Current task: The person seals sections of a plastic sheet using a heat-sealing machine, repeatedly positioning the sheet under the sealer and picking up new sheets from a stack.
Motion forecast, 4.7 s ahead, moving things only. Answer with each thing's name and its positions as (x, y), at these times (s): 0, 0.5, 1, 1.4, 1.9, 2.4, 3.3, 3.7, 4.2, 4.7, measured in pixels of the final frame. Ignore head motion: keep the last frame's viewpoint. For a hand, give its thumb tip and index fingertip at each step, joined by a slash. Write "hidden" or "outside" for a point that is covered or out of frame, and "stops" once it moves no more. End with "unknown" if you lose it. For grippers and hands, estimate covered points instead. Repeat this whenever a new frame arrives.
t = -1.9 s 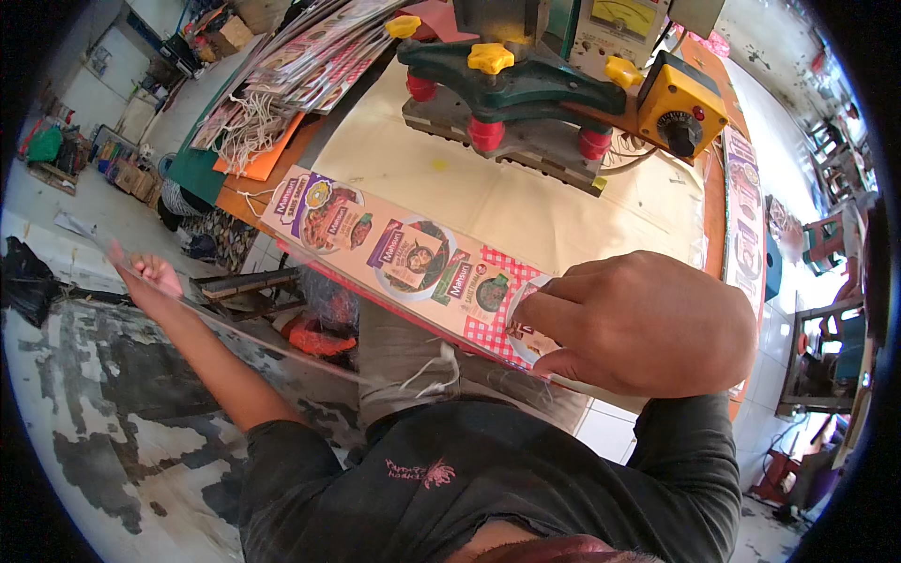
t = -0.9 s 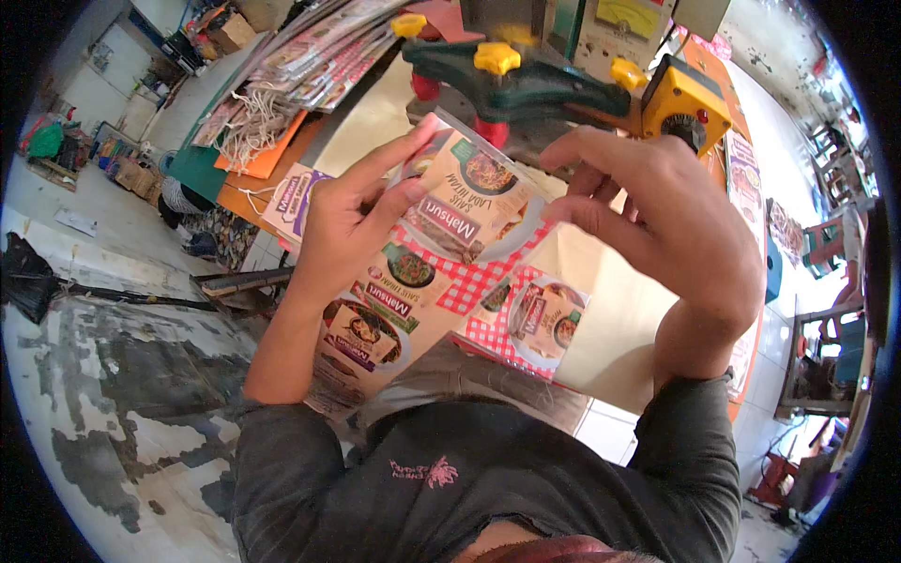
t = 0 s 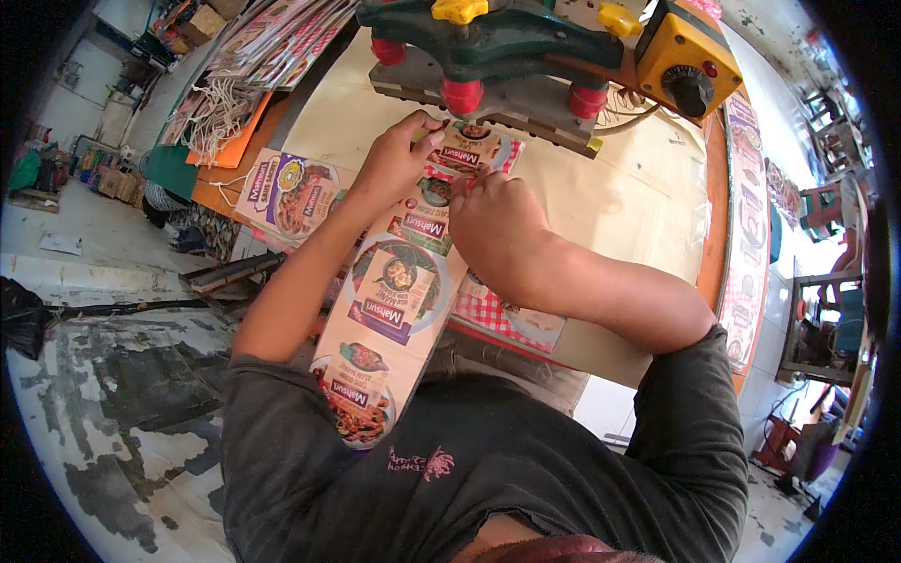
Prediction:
Mahsuri printed hanger sheet in clear plastic: (405, 267) (418, 273) (417, 284) (416, 275) stops
left hand: (443, 134)/(439, 127) (453, 143)/(452, 134) (455, 143)/(455, 133) (458, 141)/(457, 130) (457, 141)/(453, 131) (457, 139)/(454, 129) (457, 143)/(456, 132) (454, 142)/(459, 131) (443, 154)/(452, 141) (447, 153)/(455, 138)
right hand: (496, 236)/(478, 186) (509, 258)/(492, 235) (505, 243)/(495, 233) (503, 229)/(500, 224) (506, 240)/(497, 227) (501, 220)/(494, 200) (503, 227)/(493, 200) (506, 241)/(494, 226) (505, 245)/(495, 226) (503, 236)/(490, 201)

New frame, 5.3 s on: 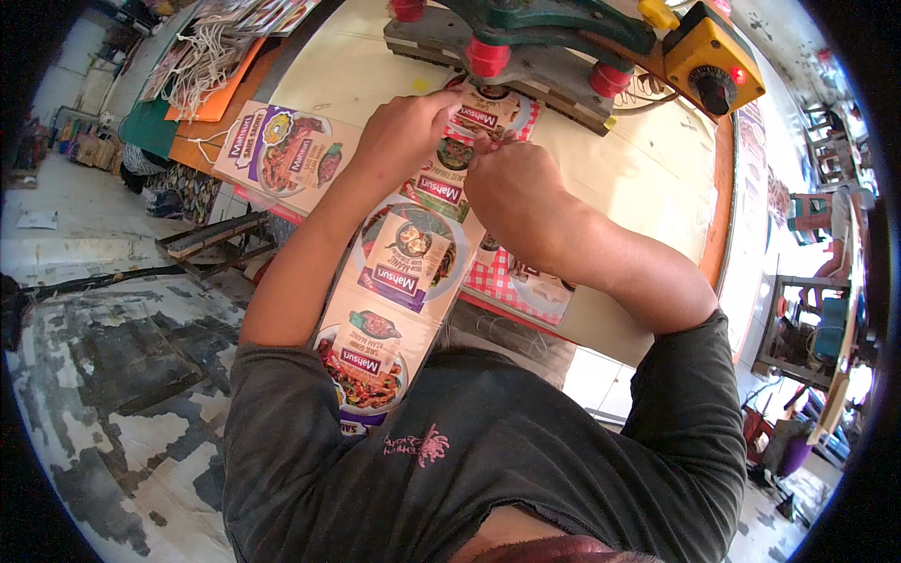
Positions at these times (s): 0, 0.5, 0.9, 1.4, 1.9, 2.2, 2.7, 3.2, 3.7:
Mahsuri printed hanger sheet in clear plastic: (415, 239) (414, 240) (415, 240) (415, 240) (414, 241) (416, 240) (411, 239) (394, 277) (397, 286)
left hand: (454, 111)/(459, 99) (454, 109)/(458, 98) (454, 110)/(460, 98) (452, 111)/(461, 96) (452, 110)/(460, 97) (453, 109)/(457, 96) (446, 107)/(452, 93) (433, 171)/(454, 134) (436, 196)/(471, 147)
right hand: (506, 208)/(492, 171) (505, 195)/(490, 140) (506, 193)/(492, 142) (503, 190)/(490, 141) (504, 196)/(491, 145) (509, 194)/(491, 147) (523, 182)/(519, 170) (503, 94)/(520, 73) (506, 89)/(521, 80)

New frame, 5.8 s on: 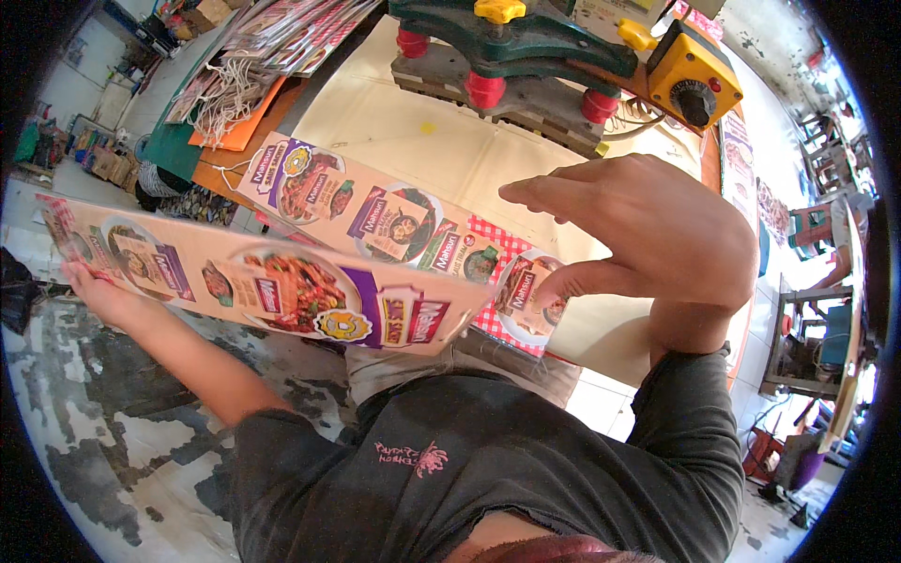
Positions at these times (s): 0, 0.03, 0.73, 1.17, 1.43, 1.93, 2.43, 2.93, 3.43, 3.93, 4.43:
Mahsuri printed hanger sheet in clear plastic: (232, 279) (231, 280) (273, 258) (276, 278) (285, 253) (287, 218) (267, 232) (304, 246) (300, 194) (332, 190) (376, 203)
left hand: (76, 262)/(69, 257) (82, 266)/(75, 260) (160, 290)/(157, 282) (157, 293)/(159, 277) (154, 273)/(159, 254) (153, 340)/(158, 252) (269, 271)/(310, 214) (217, 310)/(239, 229) (255, 280)/(270, 226) (300, 264)/(336, 216) (417, 421)/(455, 383)
right hand: (557, 279)/(534, 198) (555, 280)/(532, 200) (540, 335)/(496, 235) (446, 248)/(459, 221) (462, 164)/(465, 172) (495, 58)/(454, 83) (492, 54)/(445, 85) (488, 65)/(459, 96) (520, 3)/(440, 43) (426, 118)/(399, 126) (435, 114)/(420, 111)

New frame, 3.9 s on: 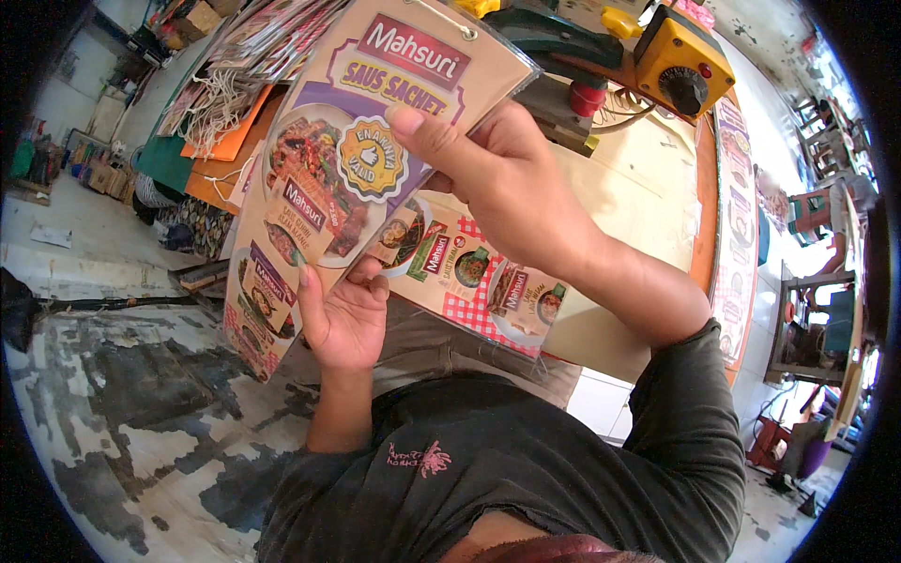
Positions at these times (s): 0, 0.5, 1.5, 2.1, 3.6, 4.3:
Mahsuri printed hanger sheet in clear plastic: (317, 197) (359, 209) (331, 261) (346, 252) (412, 268) (418, 275)
left hand: (291, 271)/(325, 222) (409, 428)/(446, 390) (239, 228)/(244, 158) (298, 156)/(305, 137) (437, 136)/(434, 137) (441, 135)/(435, 133)
right hand: (402, 121)/(379, 130) (415, 115)/(401, 112) (360, 245)/(321, 172) (612, 37)/(604, 1) (504, 255)/(491, 235) (507, 247)/(495, 230)

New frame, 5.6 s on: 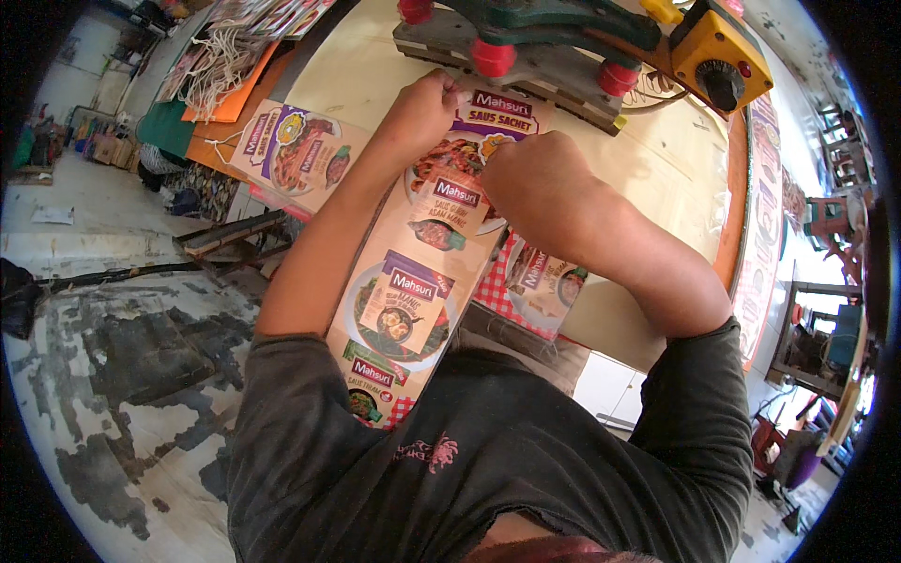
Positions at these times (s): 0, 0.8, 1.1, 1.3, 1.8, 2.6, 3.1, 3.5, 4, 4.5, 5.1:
left hand: (464, 94)/(453, 93) (459, 94)/(453, 94) (462, 94)/(453, 94) (463, 93)/(454, 94) (460, 97)/(450, 99) (464, 137)/(460, 140) (465, 136)/(462, 140) (466, 136)/(461, 140) (468, 137)/(462, 141) (467, 137)/(464, 138) (469, 134)/(472, 99)

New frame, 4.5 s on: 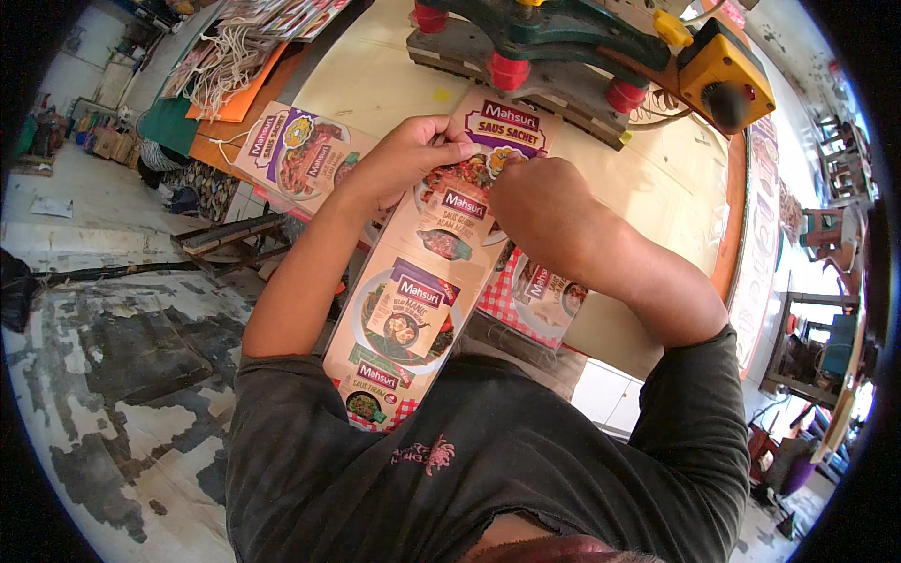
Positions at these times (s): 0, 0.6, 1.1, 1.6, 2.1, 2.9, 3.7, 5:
Mahsuri printed hanger sheet in clear plastic: (438, 255) (438, 256) (438, 256) (436, 257) (380, 247) (369, 283) (381, 287) (285, 218)
left hand: (477, 147)/(474, 148) (480, 144)/(482, 109) (477, 141)/(482, 108) (472, 135)/(481, 109) (451, 145)/(474, 120) (394, 193)/(453, 139) (404, 199)/(469, 139) (219, 116)/(211, 77)
right hand: (534, 230)/(525, 213) (531, 225)/(522, 209) (525, 214)/(526, 196) (527, 216)/(528, 206) (537, 235)/(536, 214) (530, 121)/(542, 97) (548, 106)/(559, 89) (806, 82)/(755, 73)

